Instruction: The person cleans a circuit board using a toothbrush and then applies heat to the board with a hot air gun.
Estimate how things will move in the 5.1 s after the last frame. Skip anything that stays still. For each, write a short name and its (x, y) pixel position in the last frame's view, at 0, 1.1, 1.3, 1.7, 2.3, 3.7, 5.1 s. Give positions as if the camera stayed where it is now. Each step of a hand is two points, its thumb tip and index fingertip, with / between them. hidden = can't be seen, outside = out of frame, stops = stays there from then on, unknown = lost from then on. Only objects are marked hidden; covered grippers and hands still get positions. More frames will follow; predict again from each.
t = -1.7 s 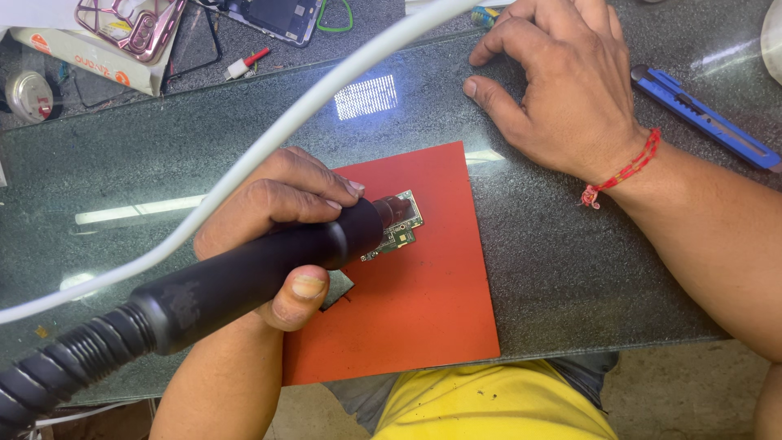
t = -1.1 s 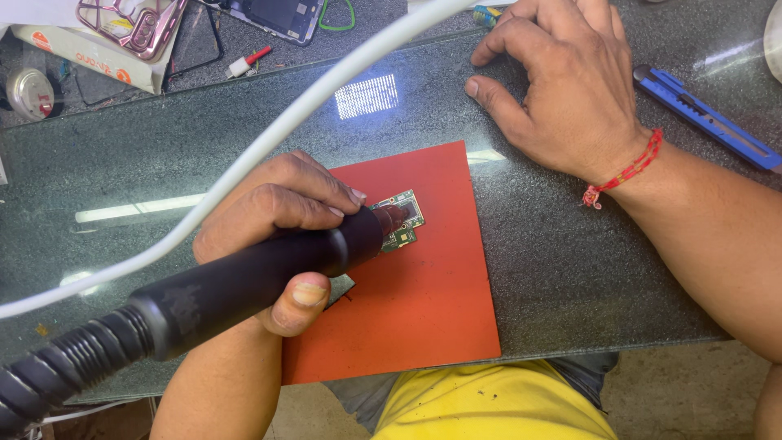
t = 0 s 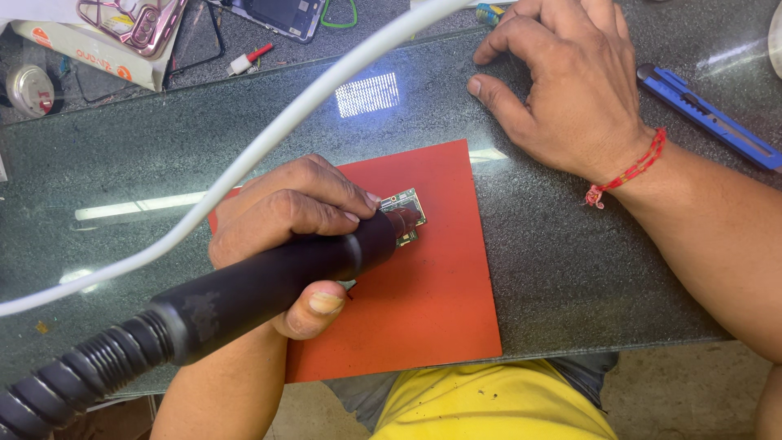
black hot air gun: (286, 281) (273, 285) (268, 275) (258, 279) (255, 281) (254, 273) (249, 273)
left hand: (343, 284)/(344, 227) (333, 288)/(337, 227) (323, 281)/(331, 221) (314, 275)/(322, 219) (312, 284)/(324, 224) (309, 274)/(319, 221) (304, 271)/(317, 214)

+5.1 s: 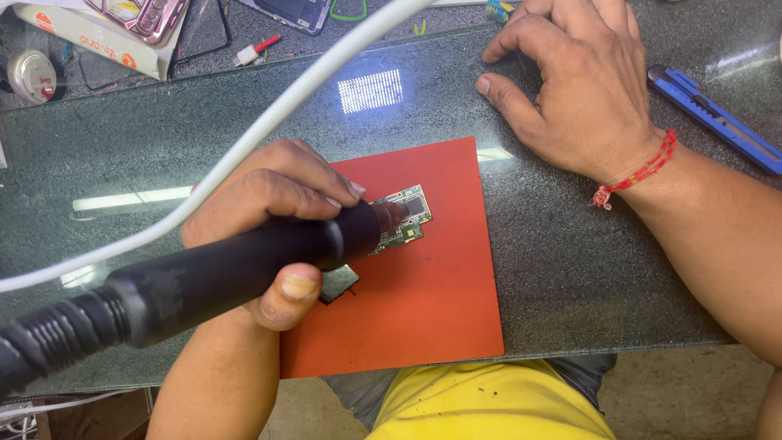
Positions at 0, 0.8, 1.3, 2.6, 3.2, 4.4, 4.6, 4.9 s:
black hot air gun: (253, 268) (269, 275) (278, 279) (288, 294) (290, 291) (275, 283) (282, 299) (266, 300)
left hand: (311, 267)/(323, 209) (329, 278)/(334, 213) (349, 282)/(347, 215) (361, 310)/(354, 233) (360, 304)/(352, 228) (350, 295)/(344, 226) (346, 309)/(350, 235) (338, 314)/(341, 239)

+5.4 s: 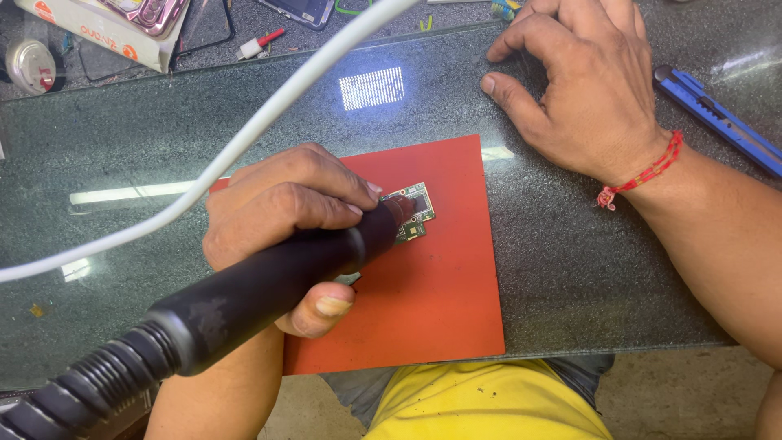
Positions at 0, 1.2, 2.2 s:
black hot air gun: (283, 282) (289, 286) (268, 293)
left hand: (362, 294)/(352, 219) (352, 296)/(351, 222) (329, 307)/(340, 227)

